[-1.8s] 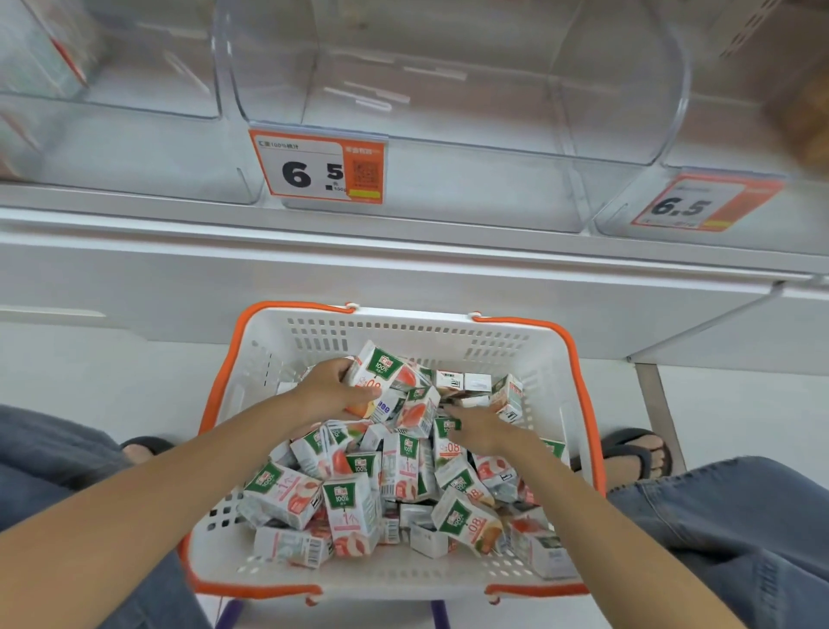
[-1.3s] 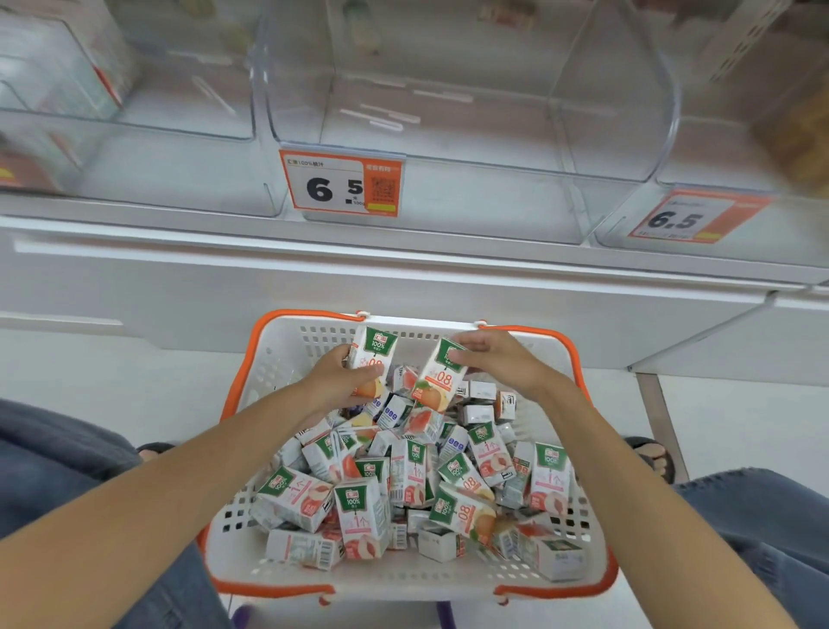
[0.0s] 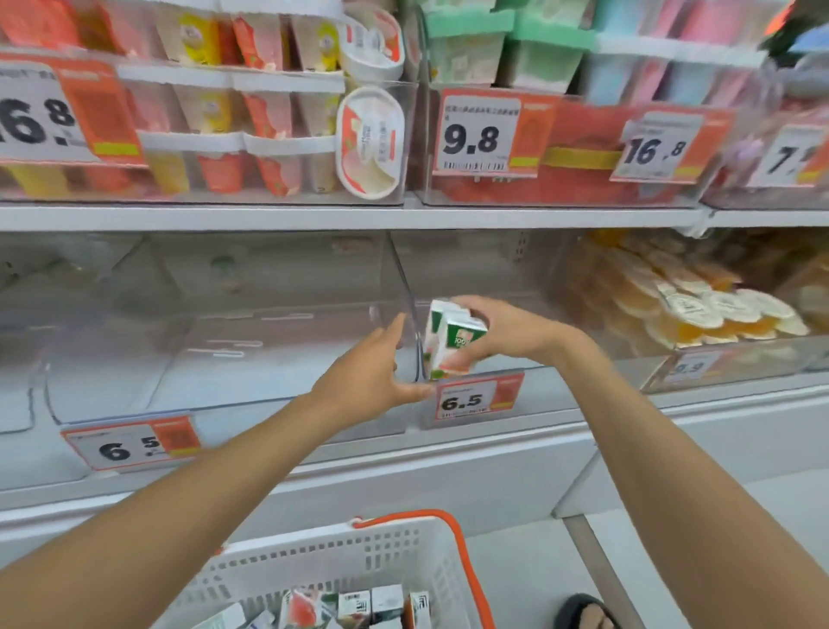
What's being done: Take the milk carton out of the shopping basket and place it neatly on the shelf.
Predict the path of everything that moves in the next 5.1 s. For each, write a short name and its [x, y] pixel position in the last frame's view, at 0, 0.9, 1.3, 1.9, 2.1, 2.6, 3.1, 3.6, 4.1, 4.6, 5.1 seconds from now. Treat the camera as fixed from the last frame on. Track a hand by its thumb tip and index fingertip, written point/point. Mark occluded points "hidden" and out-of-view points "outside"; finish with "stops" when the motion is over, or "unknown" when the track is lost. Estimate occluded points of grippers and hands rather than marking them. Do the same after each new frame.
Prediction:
orange juice carton: [440, 324] [436, 343] [442, 347] [456, 338] stops
orange juice carton: [457, 345] [441, 370] [447, 375] stops
pink peach juice carton: hidden hidden hidden hidden hidden hidden hidden [185, 625] outside outside outside
left hand: [439, 391]/[406, 307] [435, 388]/[405, 310] [438, 391]/[407, 310] [320, 546]/[309, 517] outside outside outside outside/[185, 608] outside outside outside
right hand: [452, 365]/[441, 324] [439, 376]/[417, 342] [431, 369]/[421, 361] [354, 530]/[349, 541] outside/[332, 616] outside/[247, 611] outside [171, 622]/[180, 595] outside outside outside

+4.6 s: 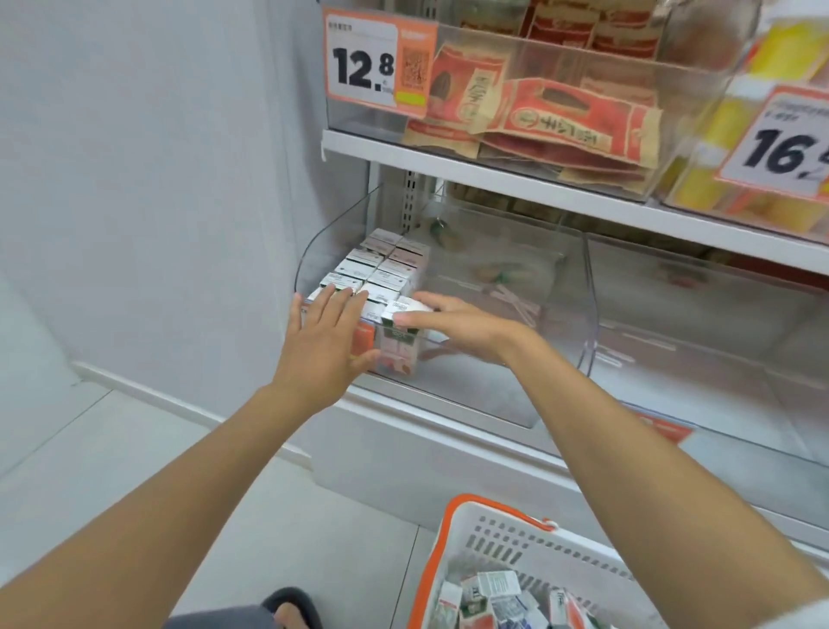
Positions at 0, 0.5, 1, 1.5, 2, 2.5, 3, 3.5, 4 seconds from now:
red peach juice carton: hidden hidden outside outside [509, 628] [512, 593] [533, 483] [478, 264] [427, 280]
red peach juice carton: hidden hidden hidden hidden outside [550, 597] [559, 492] [467, 279] [420, 293]
left hand: [379, 347]/[358, 285] [384, 352]/[368, 289] [512, 605]/[505, 572] [484, 617]/[484, 592] outside/[483, 593] [524, 587]/[504, 564] [556, 556]/[528, 424] [398, 343]/[381, 288] [398, 342]/[380, 287]
right hand: [395, 322]/[395, 310] [420, 307]/[433, 279] [578, 616]/[566, 611] outside/[499, 605] outside/[500, 625] [542, 580]/[553, 552] [540, 487]/[538, 448] [454, 272]/[487, 247] [418, 293]/[432, 265]

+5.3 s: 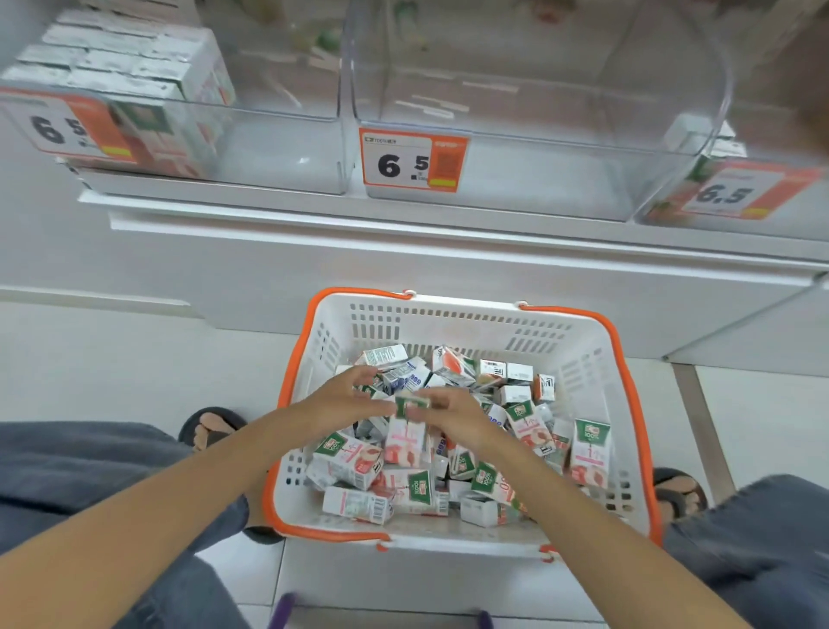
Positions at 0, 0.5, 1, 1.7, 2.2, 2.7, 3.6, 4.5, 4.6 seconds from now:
pink peach juice carton: [407, 432] [323, 361] [331, 329] outside [192, 6] outside hidden hidden hidden
pink peach juice carton: [347, 458] [344, 456] [350, 306] [199, 11] [192, 26] [191, 18] hidden hidden hidden
left hand: [396, 407]/[386, 374] [331, 361]/[323, 340] [343, 297]/[351, 301] [175, 116]/outside [134, 72]/[144, 30] [134, 68]/[142, 35] [350, 380]/[351, 373] [382, 404]/[382, 379] [380, 401]/[380, 375]
right hand: [409, 415]/[404, 403] [340, 472]/[342, 433] [350, 309]/[367, 292] [198, 39]/outside [166, 10]/[186, 7] [178, 2]/outside [410, 439]/[406, 413] [418, 493]/[415, 458] [416, 492]/[412, 477]

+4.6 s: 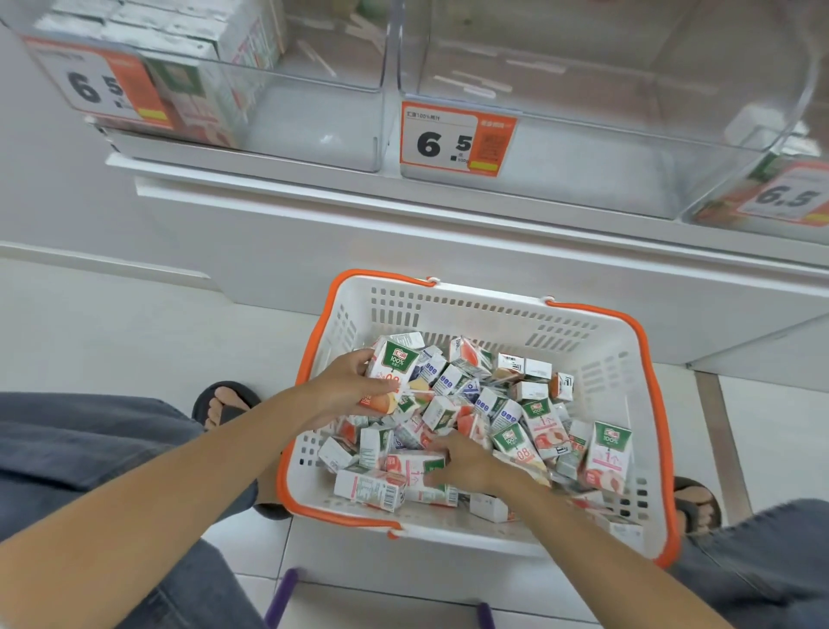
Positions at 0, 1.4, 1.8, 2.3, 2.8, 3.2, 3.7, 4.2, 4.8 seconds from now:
orange juice carton: [389, 376] [137, 74] [195, 74] [741, 71] outside [768, 103] stops
pink peach juice carton: [414, 468] [238, 67] [242, 85] [246, 106] stops
left hand: [398, 388]/[399, 362] [163, 97]/[146, 58] [225, 109]/[201, 43] [698, 133]/[681, 20] [730, 174]/[742, 82] [744, 170]/[763, 77] [483, 346]/[478, 318] [443, 383]/[439, 365] [455, 395]/[440, 364]
right hand: [427, 482]/[423, 465] [237, 40]/[235, 18] outside [758, 68]/outside outside [807, 76]/[828, 27] [553, 356]/[550, 346] [529, 413]/[526, 389] [503, 449]/[501, 422]

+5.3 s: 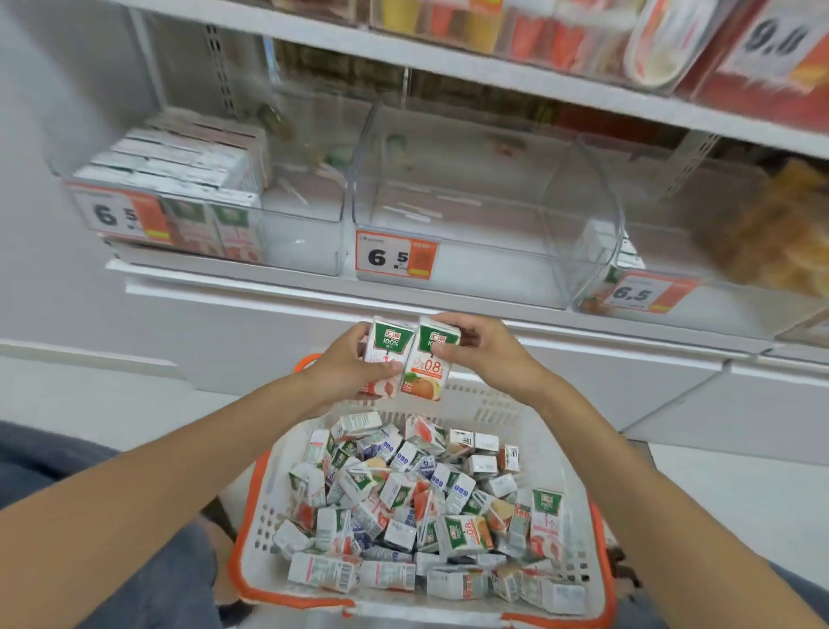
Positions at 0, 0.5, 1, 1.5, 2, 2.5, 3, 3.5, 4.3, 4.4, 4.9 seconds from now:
pink peach juice carton: [386, 357] [528, 232] [549, 206] [549, 204] [423, 178] [246, 153] [244, 186] stops
orange juice carton: [429, 359] [604, 241] [652, 194] [609, 220] stops
red peach juice carton: hidden hidden hidden hidden hidden hidden hidden hidden [375, 435] [353, 433] [327, 400]
left hand: [402, 368]/[392, 338] [545, 245]/[530, 212] [560, 217]/[550, 192] [558, 217]/[550, 191] [436, 211]/[411, 146] [205, 244]/[180, 179] [197, 240]/[181, 188] [333, 425]/[335, 397] [384, 447]/[380, 417] [369, 434]/[364, 412] [344, 400]/[336, 381]
right hand: [433, 351]/[425, 325] [611, 236]/[613, 209] [655, 197]/[661, 171] [635, 191]/[637, 174] [435, 162]/[429, 152] [243, 129]/[253, 117] [220, 182]/[244, 150] [416, 427]/[410, 409] [379, 414]/[373, 415] [381, 403]/[368, 399] [375, 412]/[396, 392]

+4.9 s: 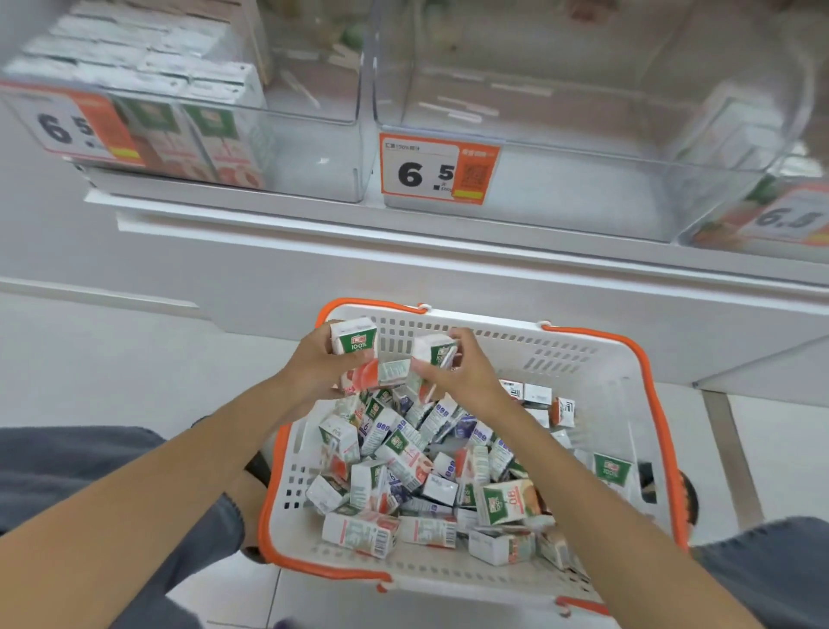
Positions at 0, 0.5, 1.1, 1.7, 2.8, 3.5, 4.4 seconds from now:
red peach juice carton: [355, 354] [635, 187] [663, 114] [534, 89] [239, 56] [239, 56] hidden
orange juice carton: [433, 363] outside [820, 186] outside stops
yellow fruit juice carton: hidden hidden hidden hidden hidden [510, 393] [474, 366]
left hand: [375, 356]/[365, 333] [694, 190]/[674, 154] [736, 99]/[708, 66] [550, 130]/[517, 20] [204, 141]/[177, 99] [394, 412]/[389, 396] [466, 395]/[447, 378]
right hand: [411, 369]/[436, 343] [822, 170]/outside [825, 142]/[804, 202] [571, 37]/[554, 35] [246, 45]/[244, 0] [516, 409]/[508, 381] [510, 362]/[500, 357]

